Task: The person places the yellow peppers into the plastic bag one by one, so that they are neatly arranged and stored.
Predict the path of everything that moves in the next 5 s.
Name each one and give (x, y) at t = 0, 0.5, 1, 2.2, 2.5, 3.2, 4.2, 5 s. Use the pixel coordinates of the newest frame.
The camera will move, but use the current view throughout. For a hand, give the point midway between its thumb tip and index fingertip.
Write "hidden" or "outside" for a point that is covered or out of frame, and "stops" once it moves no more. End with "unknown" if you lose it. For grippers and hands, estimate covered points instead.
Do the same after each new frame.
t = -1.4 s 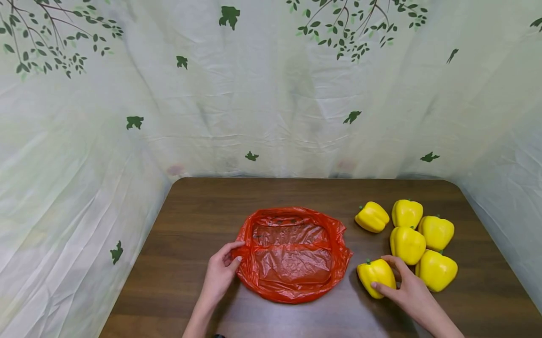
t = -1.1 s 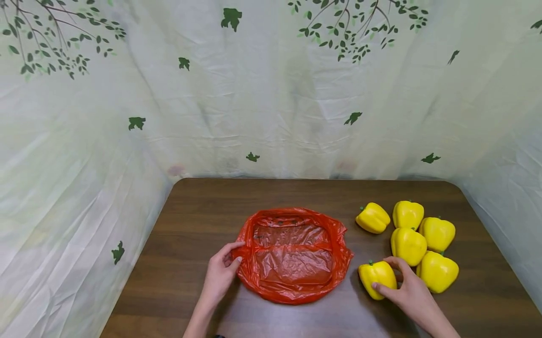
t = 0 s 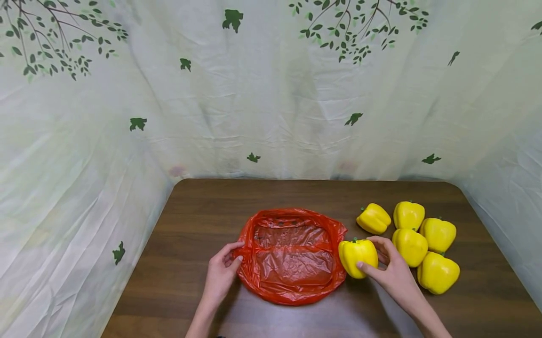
yellow bell pepper: (358, 257) (343, 251) (329, 245) (302, 231) (296, 228) (282, 226) (270, 229) (267, 229)
right hand: (353, 248) (338, 243) (323, 237) (294, 224) (288, 222) (274, 221) (262, 223) (259, 221)

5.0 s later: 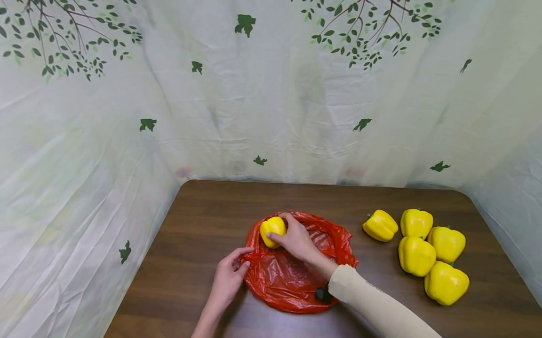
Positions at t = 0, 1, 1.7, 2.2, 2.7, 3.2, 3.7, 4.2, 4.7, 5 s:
right hand: (265, 224) (270, 228) (279, 229) (291, 229) (311, 231) (334, 230) (353, 227) (362, 221) (368, 218) (369, 215)

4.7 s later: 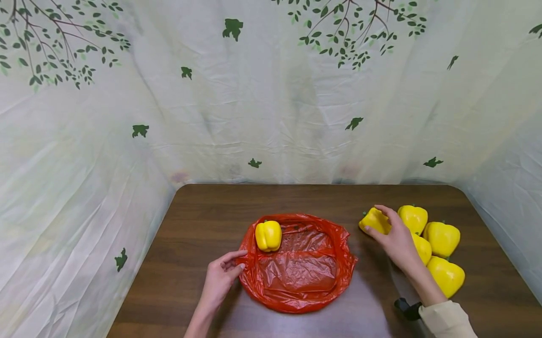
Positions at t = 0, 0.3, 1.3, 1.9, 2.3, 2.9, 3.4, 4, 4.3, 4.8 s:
yellow bell pepper: (375, 223) (375, 222) (369, 223) (369, 222) (368, 223) (367, 224) (367, 222) (352, 221) (343, 223) (326, 227)
right hand: (363, 217) (364, 213) (361, 213) (361, 214) (361, 215) (360, 217) (361, 214) (347, 214) (337, 216) (317, 221)

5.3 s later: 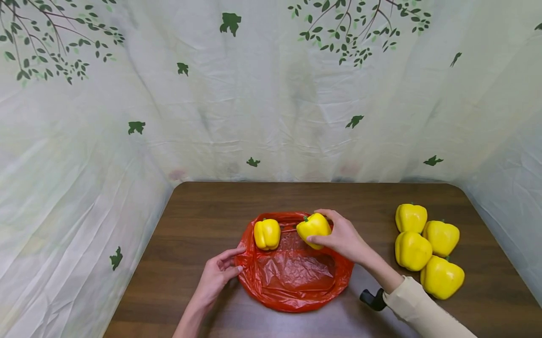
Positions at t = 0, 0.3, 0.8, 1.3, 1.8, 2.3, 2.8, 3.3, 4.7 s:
yellow bell pepper: (313, 230) (308, 229) (302, 229) (298, 229) (293, 230) stops
right hand: (303, 225) (298, 224) (292, 224) (288, 224) (286, 223) (286, 221) (284, 220) (284, 221) (292, 221)

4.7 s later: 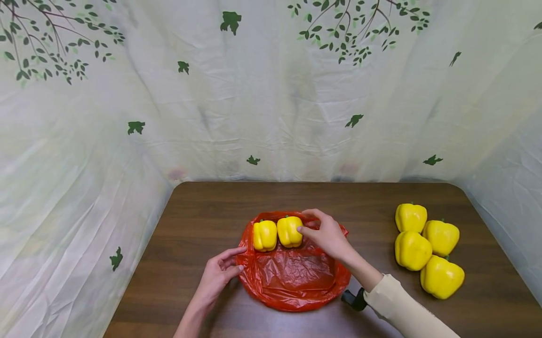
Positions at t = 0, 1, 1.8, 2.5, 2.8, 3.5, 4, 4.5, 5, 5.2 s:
right hand: (292, 221) (317, 233) (347, 245) (379, 248) (394, 255) (432, 264) (449, 263) stops

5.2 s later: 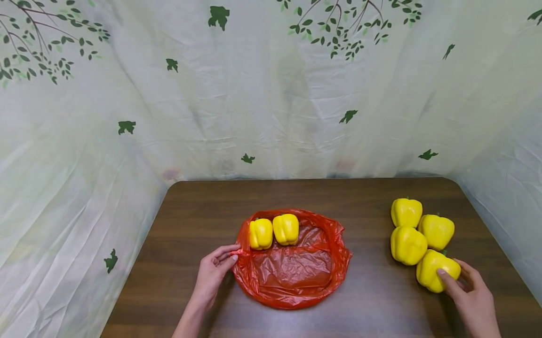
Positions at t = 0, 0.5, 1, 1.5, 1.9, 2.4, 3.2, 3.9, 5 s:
yellow bell pepper: (438, 270) (441, 273) (437, 267) (415, 257) (400, 246) (381, 237) (353, 227) (333, 225) (317, 233)
right hand: (443, 261) (447, 263) (442, 259) (416, 250) (402, 240) (382, 231) (351, 221) (329, 219) (308, 225)

